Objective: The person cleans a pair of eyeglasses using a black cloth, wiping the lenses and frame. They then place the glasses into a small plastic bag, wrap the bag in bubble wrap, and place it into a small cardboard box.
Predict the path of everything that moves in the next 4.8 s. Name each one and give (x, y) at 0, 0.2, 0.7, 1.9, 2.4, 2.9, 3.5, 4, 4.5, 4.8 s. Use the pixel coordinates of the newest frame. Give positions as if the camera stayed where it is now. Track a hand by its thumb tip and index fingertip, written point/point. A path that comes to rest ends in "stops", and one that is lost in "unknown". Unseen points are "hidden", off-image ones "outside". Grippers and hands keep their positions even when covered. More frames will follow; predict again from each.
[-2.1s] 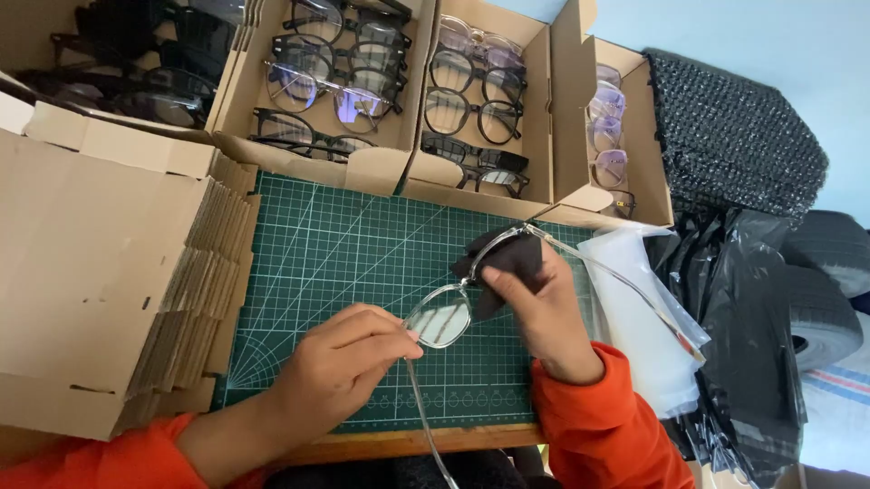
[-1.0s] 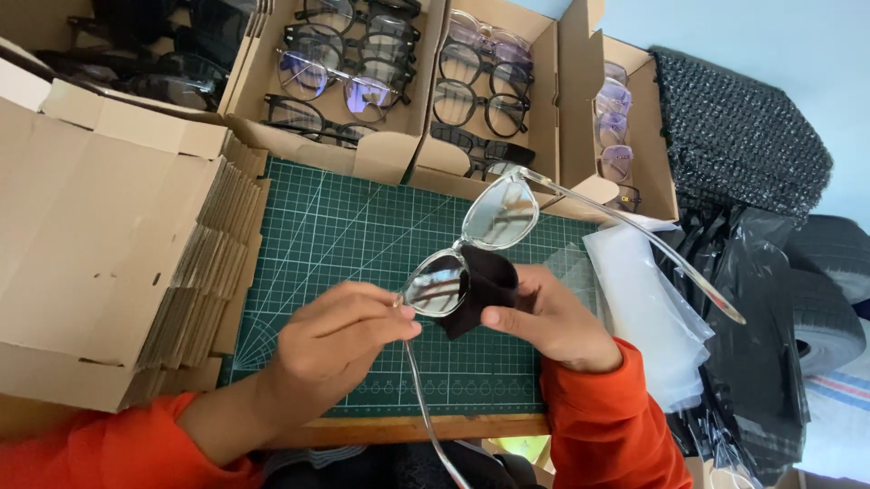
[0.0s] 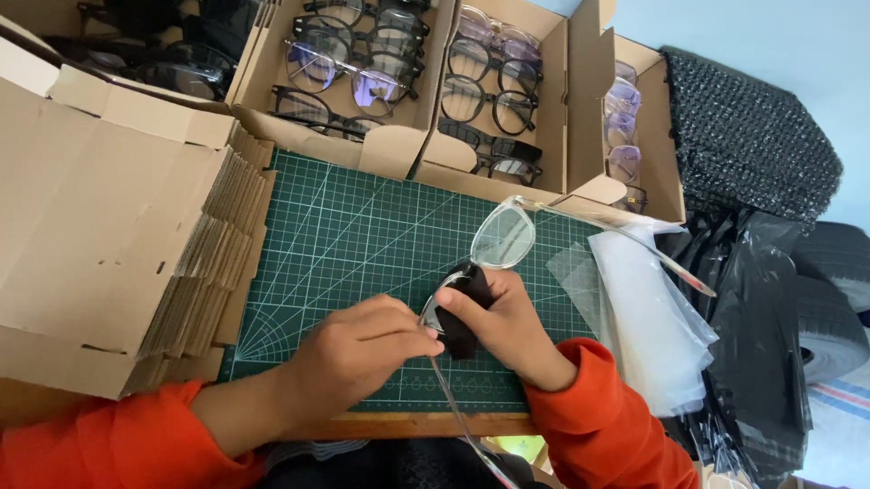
clear-framed eyeglasses: (472, 265) (457, 243) (468, 265) (467, 261) (466, 262) (451, 271) (458, 274) (458, 276) (468, 295) (466, 300)
black cleaning cloth: (462, 310) (458, 297) (450, 310) (449, 312) (452, 318) (491, 331) (535, 221) (534, 226) (510, 228) (555, 217)
left hand: (419, 343)/(436, 345) (409, 324)/(425, 325) (421, 342)/(433, 347) (420, 341)/(434, 340) (418, 338)/(436, 332) (382, 303)/(396, 279) (377, 299)/(386, 275) (376, 302)/(384, 276) (411, 346)/(421, 315) (410, 352)/(421, 321)
right hand: (436, 293)/(449, 318) (456, 306)/(434, 291) (446, 285)/(427, 289) (439, 290)/(440, 307) (448, 280)/(457, 312) (511, 297)/(514, 335) (632, 241)/(539, 223) (586, 223)/(558, 204) (511, 235)/(507, 246) (554, 225)/(541, 233)

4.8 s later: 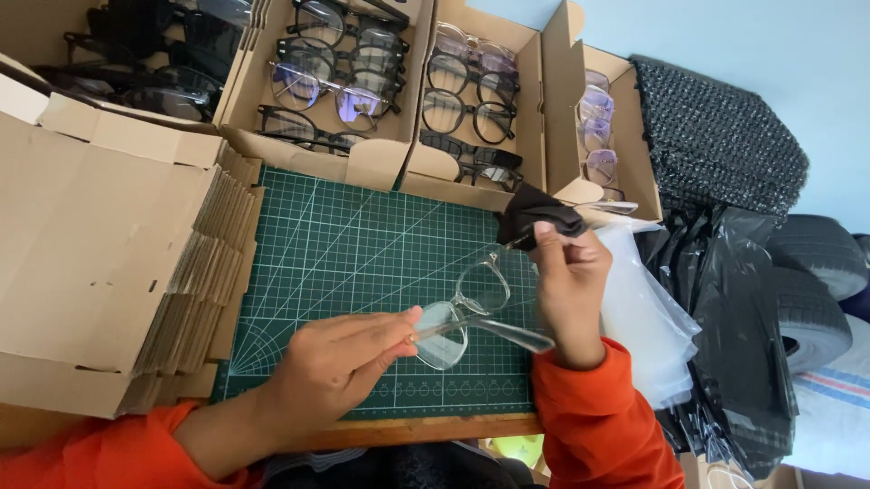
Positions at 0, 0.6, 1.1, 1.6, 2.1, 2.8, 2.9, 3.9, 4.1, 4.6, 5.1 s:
black cleaning cloth: (538, 217) (567, 214) (496, 235) (575, 216) (536, 225) (492, 243) (509, 233) (498, 381) (452, 368) (559, 355) (470, 378)
left hand: (404, 352)/(413, 321) (407, 360)/(416, 329) (398, 353)/(408, 330) (395, 356)/(410, 327) (404, 355)/(414, 327) (400, 351)/(409, 319) (403, 356)/(412, 326) (425, 365)/(429, 338) (422, 365)/(427, 351) (444, 375)/(439, 354) (434, 372)/(434, 350)
right hand: (537, 226)/(526, 233) (576, 223)/(566, 214) (494, 248)/(486, 242) (578, 224)/(571, 208) (536, 235)/(531, 222) (493, 254)/(493, 267) (511, 247)/(501, 243) (511, 382)/(491, 334) (452, 371)/(445, 319) (561, 351)/(550, 329) (477, 363)/(460, 355)

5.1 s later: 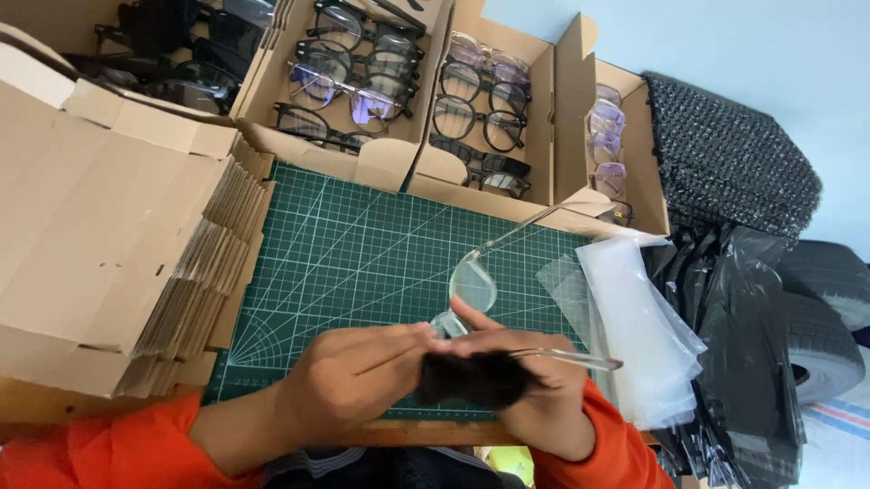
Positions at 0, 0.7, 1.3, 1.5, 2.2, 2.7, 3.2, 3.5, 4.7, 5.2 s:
clear-framed eyeglasses: (453, 307) (449, 312) (444, 299) (443, 294) (483, 363) (481, 310) (450, 259) (452, 262) (463, 285) (467, 289)
black cleaning cloth: (472, 379) (473, 380) (491, 379) (465, 384) (631, 341) (573, 254) (515, 275) (529, 254) (548, 274) (543, 260)
left hand: (436, 372)/(437, 350) (436, 372)/(432, 356) (442, 373)/(434, 353) (436, 362)/(432, 349) (389, 343)/(420, 316) (397, 344)/(392, 339) (373, 305)/(377, 311) (374, 305)/(380, 310) (387, 324)/(389, 327) (390, 327)/(394, 329)
right hand: (479, 364)/(463, 356) (479, 378)/(455, 356) (531, 364)/(474, 354) (464, 375)/(450, 356) (644, 335)/(610, 306) (554, 274)/(546, 240) (518, 266)/(511, 267) (551, 255)/(537, 277) (565, 256)/(561, 258) (564, 246)/(545, 237)

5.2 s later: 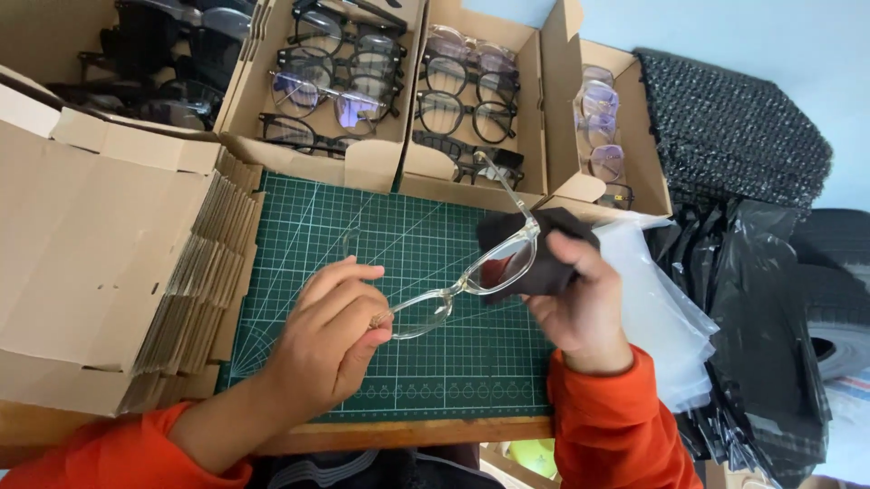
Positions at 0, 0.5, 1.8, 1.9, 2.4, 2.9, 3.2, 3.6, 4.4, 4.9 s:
clear-framed eyeglasses: (457, 288) (460, 295) (456, 285) (460, 287) (466, 312) (466, 311) (477, 310) (474, 310) (461, 306) (463, 305)
black cleaning cloth: (537, 253) (547, 265) (500, 263) (494, 258) (513, 281) (511, 277) (529, 277) (524, 277) (504, 277) (505, 276)
left hand: (379, 331)/(387, 332) (382, 334)/(387, 336) (385, 331)/(394, 337) (389, 333)/(397, 337) (409, 341)/(414, 336) (412, 344)/(420, 337) (410, 345)/(419, 342) (405, 346)/(413, 342) (398, 345)/(408, 344) (398, 343)/(407, 345)
right hand: (558, 237)/(538, 229) (633, 239)/(550, 252) (572, 274)/(535, 292) (541, 272)/(516, 278) (515, 282)/(558, 254) (513, 296)/(550, 241) (530, 280)/(560, 245) (525, 280)/(574, 235) (490, 299)/(559, 192) (493, 294)/(556, 196)

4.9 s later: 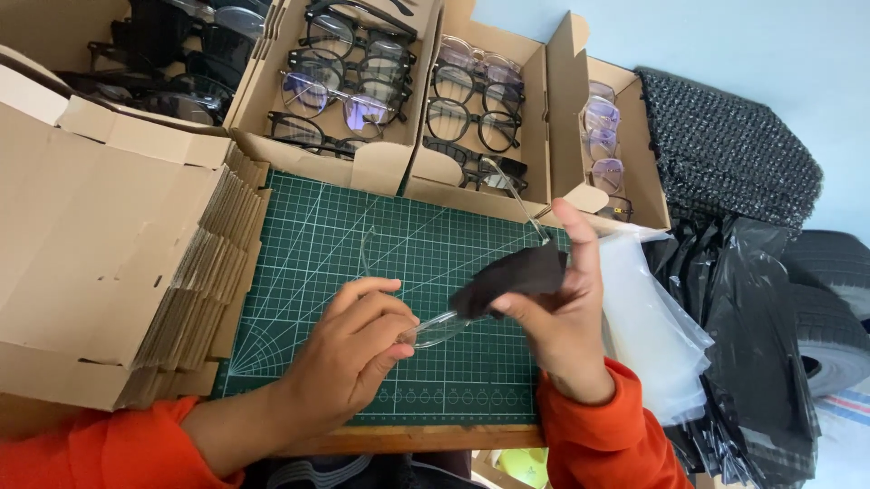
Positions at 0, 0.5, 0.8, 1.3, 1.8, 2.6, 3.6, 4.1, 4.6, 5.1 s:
black cleaning cloth: (513, 280) (512, 283) (517, 279) (512, 282) (527, 277) (512, 278) (550, 265) (545, 268) (527, 275) (511, 283)
right hand: (502, 297)/(565, 203) (499, 303)/(552, 202) (508, 296)/(554, 202) (500, 299)/(544, 211) (515, 288)/(568, 209) (500, 288)/(549, 214) (541, 267)/(575, 206) (538, 274)/(569, 206) (511, 289)/(567, 211) (490, 300)/(549, 215)

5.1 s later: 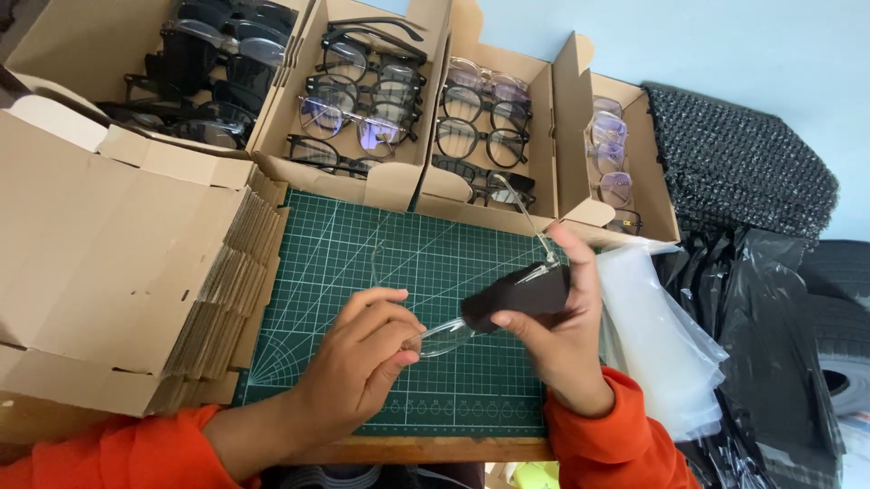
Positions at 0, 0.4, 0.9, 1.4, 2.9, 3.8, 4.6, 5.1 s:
clear-framed eyeglasses: (478, 315) (477, 313) (470, 309) (484, 318) (470, 310) (436, 266) (491, 288) (523, 264)
black cleaning cloth: (518, 297) (522, 299) (531, 290) (550, 289) (522, 301) (476, 310) (478, 314) (494, 297)
left hand: (409, 351)/(419, 356) (406, 345)/(417, 354) (397, 341)/(409, 356) (408, 352)/(418, 357) (398, 340)/(409, 350) (371, 329)/(394, 334) (426, 347)/(427, 335) (443, 311)/(444, 304)
right hand: (497, 314)/(553, 231) (507, 310)/(559, 228) (522, 301)/(565, 226) (532, 298)/(571, 223) (502, 314)/(554, 225) (476, 323)/(516, 228) (460, 328)/(502, 232) (479, 302)/(550, 244)

